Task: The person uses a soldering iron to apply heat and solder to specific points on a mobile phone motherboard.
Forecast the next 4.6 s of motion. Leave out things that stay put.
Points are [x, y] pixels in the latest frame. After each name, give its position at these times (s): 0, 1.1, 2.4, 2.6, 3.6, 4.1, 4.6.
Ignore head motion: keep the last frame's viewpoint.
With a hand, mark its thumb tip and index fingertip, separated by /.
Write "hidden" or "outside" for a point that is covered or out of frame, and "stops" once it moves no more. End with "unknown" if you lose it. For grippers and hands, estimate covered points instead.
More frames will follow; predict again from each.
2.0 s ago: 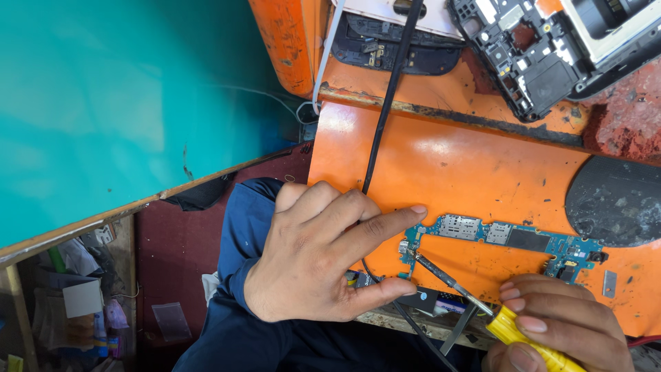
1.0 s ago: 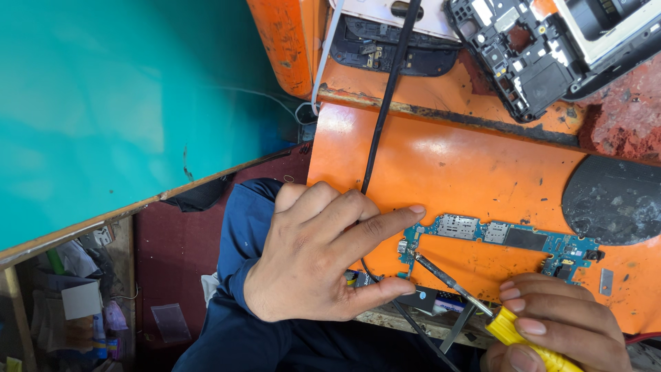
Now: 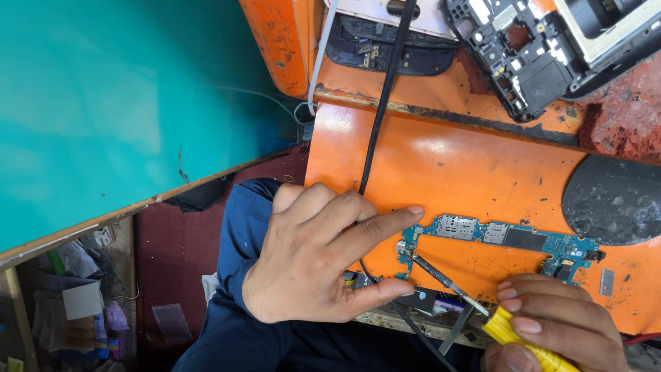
yellow-handled soldering iron: [496, 322] [500, 324] [497, 324] [497, 325] [631, 348] hidden hidden
blue phone motherboard: [506, 236] [506, 236] [508, 237] [508, 237] [501, 248] [521, 270] [517, 268]
left hand: [412, 294]/[414, 213] [411, 294]/[415, 214] [413, 294]/[415, 214] [414, 295]/[415, 214] [410, 293]/[416, 226] [412, 291]/[412, 213] [409, 290]/[409, 212]
right hand: [508, 336]/[532, 316] [513, 336]/[534, 317] [509, 336]/[532, 316] [510, 337]/[533, 318] [560, 323]/[606, 328] [564, 327]/[606, 323] [571, 332]/[608, 320]

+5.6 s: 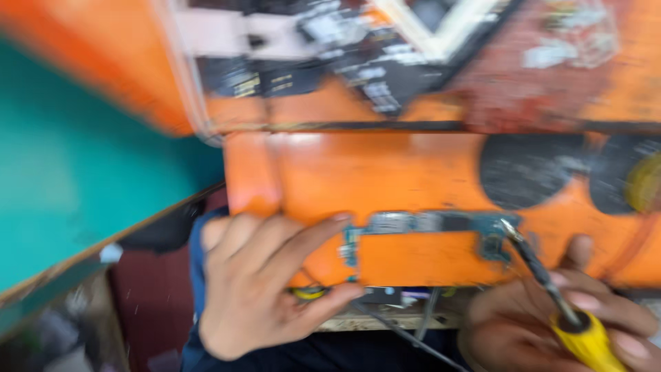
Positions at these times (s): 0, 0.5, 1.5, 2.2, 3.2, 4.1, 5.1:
yellow-handled soldering iron: [577, 328] outside outside outside outside [612, 300] outside
left hand: [359, 289]/[338, 221] [367, 285]/[338, 221] [363, 301]/[337, 231] [356, 296]/[344, 232] [357, 295]/[348, 230] [351, 291]/[344, 229] [356, 304]/[351, 239]
right hand: [598, 358]/[623, 317] outside outside outside [642, 331]/outside [576, 308]/[597, 341] outside

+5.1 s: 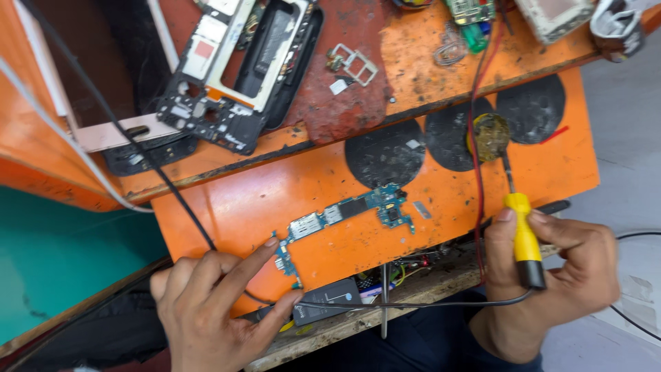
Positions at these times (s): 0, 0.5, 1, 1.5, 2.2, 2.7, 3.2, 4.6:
yellow-handled soldering iron: [516, 202] [420, 274] [396, 287] [407, 287] [410, 292] [402, 292] [396, 300] [405, 303]
blue phone motherboard: [340, 212] [316, 226] [318, 216] stops
left hand: [296, 296]/[268, 244] [282, 311]/[252, 258] [284, 296]/[255, 250] stops
right hand: [517, 234]/[534, 244] [446, 251]/[420, 246] [412, 287]/[403, 265] [430, 283]/[411, 273] [434, 284]/[415, 277] [425, 291]/[408, 283] [414, 299]/[401, 291] [420, 302]/[403, 286]

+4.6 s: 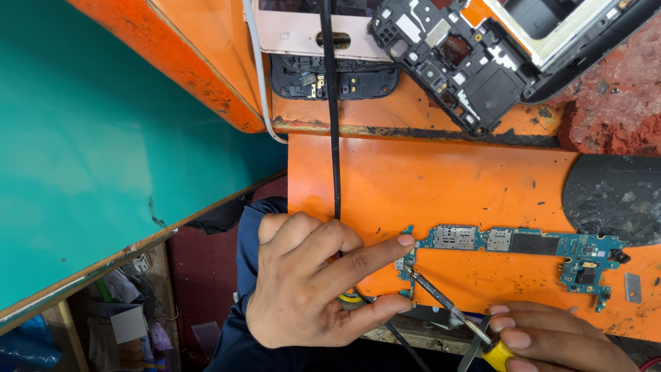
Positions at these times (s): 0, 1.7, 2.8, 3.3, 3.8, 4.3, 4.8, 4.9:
yellow-handled soldering iron: [498, 350] [497, 349] [503, 346] [505, 348] [510, 339] stops
right hand: [516, 359]/[508, 334] [523, 357]/[513, 341] [539, 360]/[517, 333] [545, 356]/[523, 327] [527, 359]/[532, 336] [571, 355]/[553, 333] [577, 353]/[535, 330] [580, 355]/[544, 335]

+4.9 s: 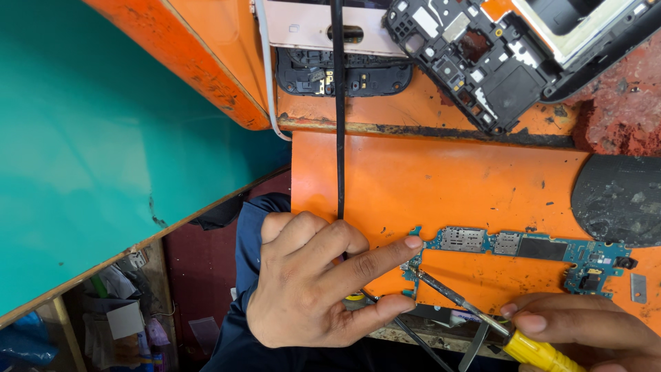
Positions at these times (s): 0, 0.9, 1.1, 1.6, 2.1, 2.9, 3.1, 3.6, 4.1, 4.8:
yellow-handled soldering iron: [516, 342] [517, 340] [516, 340] [516, 340] [512, 340] [513, 340] [515, 342] [515, 342] [542, 359] hidden
blue phone motherboard: [518, 246] [517, 245] [517, 246] [517, 246] [517, 246] [518, 247] [518, 249] [517, 249] [516, 269] [414, 343]
black phone battery: [427, 312] [427, 312] [427, 312] [427, 312] [427, 312] [427, 312] [427, 312] [427, 312] [427, 312] [350, 334]
left hand: [413, 308]/[410, 243] [414, 308]/[409, 243] [413, 308]/[409, 244] [414, 308]/[409, 244] [412, 309]/[409, 244] [412, 309]/[409, 244] [412, 310]/[409, 245] [412, 313]/[409, 247] [406, 327]/[404, 259] outside
right hand: [584, 355]/[548, 335] [573, 363]/[568, 346] [577, 363]/[565, 347] [561, 368]/[561, 347] [579, 363]/[559, 346] [579, 366]/[563, 349] [573, 368]/[562, 350] outside/[559, 357] outside unknown

